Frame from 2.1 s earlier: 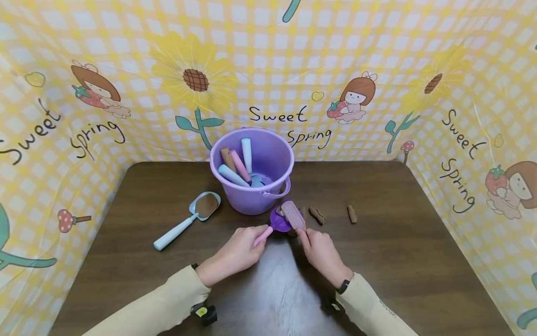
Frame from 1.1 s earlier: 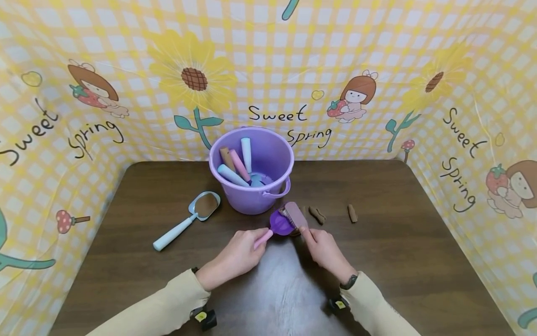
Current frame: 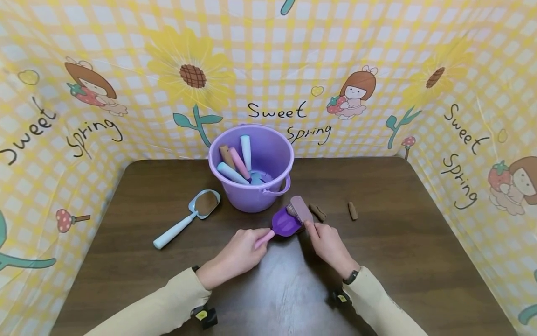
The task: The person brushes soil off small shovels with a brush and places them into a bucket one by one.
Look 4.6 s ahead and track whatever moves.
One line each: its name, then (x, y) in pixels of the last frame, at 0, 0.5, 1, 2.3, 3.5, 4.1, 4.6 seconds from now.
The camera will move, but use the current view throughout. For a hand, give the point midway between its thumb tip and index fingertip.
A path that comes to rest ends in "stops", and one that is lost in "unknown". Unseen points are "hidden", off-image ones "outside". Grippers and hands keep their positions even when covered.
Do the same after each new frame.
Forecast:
pink cleaning brush: (305, 216) (307, 213) (314, 217) (299, 224) (304, 222) (299, 218) (293, 223)

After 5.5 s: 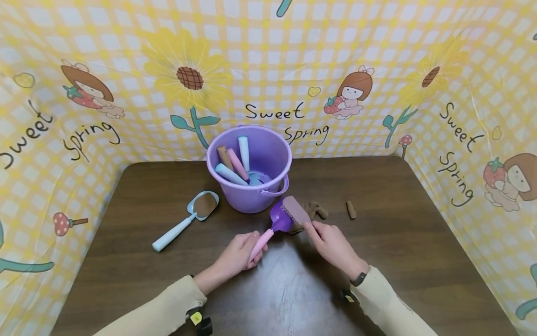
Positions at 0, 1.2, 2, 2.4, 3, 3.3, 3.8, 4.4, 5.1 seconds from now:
purple shovel with pink handle: (275, 228) (275, 226) (279, 237) (278, 232) (278, 230) (273, 213) (243, 167) (242, 177) (240, 179)
pink cleaning brush: (302, 217) (300, 227) (304, 220) (301, 229) (323, 209) (330, 211) (331, 214) (327, 216) (326, 218)
left hand: (253, 240) (254, 239) (256, 244) (257, 242) (252, 242) (244, 225) (218, 181) (236, 175) (230, 174)
right hand: (300, 231) (298, 243) (303, 236) (300, 242) (319, 227) (326, 228) (326, 230) (322, 231) (321, 233)

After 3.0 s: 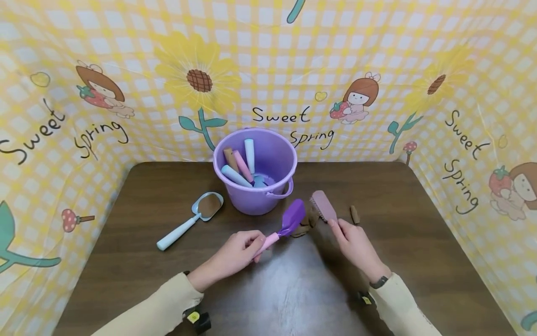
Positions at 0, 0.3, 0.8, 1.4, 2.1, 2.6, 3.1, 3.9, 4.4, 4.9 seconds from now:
purple shovel with pink handle: (282, 232) (278, 215) (249, 169) (248, 179) (245, 180) (239, 178) stops
light blue shovel: (196, 217) (196, 217) (196, 217) (196, 217) (196, 217) (196, 217) (196, 218) (197, 218) (212, 233) (236, 241)
pink cleaning brush: (327, 212) (334, 215) (335, 218) (331, 220) (330, 221) (327, 222) (324, 224) (319, 226) (318, 227) (310, 229)
left hand: (257, 243) (249, 225) (225, 181) (243, 176) (237, 175) (199, 195) (173, 227) (176, 234) (187, 246) (210, 251)
right hand: (323, 230) (330, 231) (330, 233) (326, 235) (325, 236) (323, 237) (321, 239) (318, 242) (316, 242) (308, 244)

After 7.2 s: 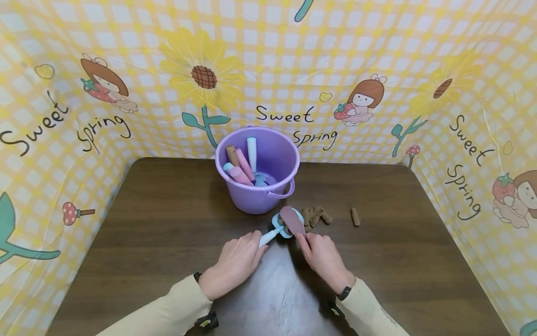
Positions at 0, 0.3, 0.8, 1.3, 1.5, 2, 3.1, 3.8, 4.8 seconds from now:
pink cleaning brush: (296, 227) (292, 231) (300, 227) (297, 229) (299, 228) (303, 225) (310, 221) stops
right hand: (292, 242) (291, 246) (297, 243) (295, 245) (297, 243) (299, 240) (305, 236) stops

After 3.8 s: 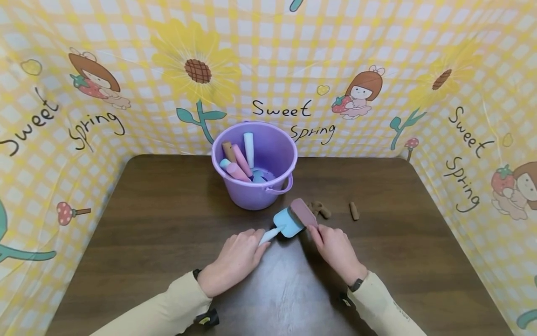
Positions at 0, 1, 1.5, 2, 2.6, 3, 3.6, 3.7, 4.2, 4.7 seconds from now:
pink cleaning brush: (308, 218) (307, 219) (307, 219) (323, 208) (312, 215) (298, 225) (311, 215) (307, 214) (309, 215) (301, 221)
right hand: (305, 234) (304, 236) (304, 236) (316, 226) (304, 232) (294, 239) (303, 232) (301, 232) (303, 232) (299, 236)

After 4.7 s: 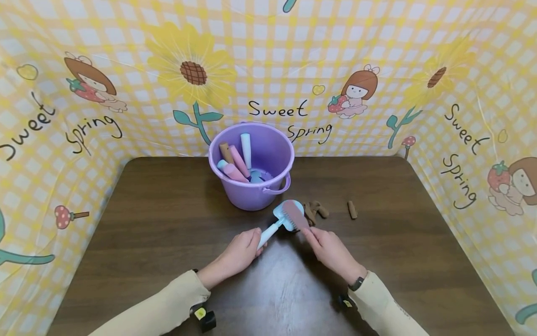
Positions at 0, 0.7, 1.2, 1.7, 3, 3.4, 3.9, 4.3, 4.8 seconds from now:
light blue shovel: (279, 223) (278, 223) (283, 231) (282, 227) (250, 168) (253, 165) (258, 176) stops
pink cleaning brush: (299, 220) (310, 214) (297, 222) (304, 217) (325, 216) (324, 218) (322, 219) (320, 219) (318, 219)
left hand: (254, 236) (254, 236) (256, 242) (255, 241) (227, 177) (238, 171) (245, 171) stops
right hand: (297, 236) (305, 232) (296, 235) (303, 233) (322, 230) (320, 233) (318, 234) stops

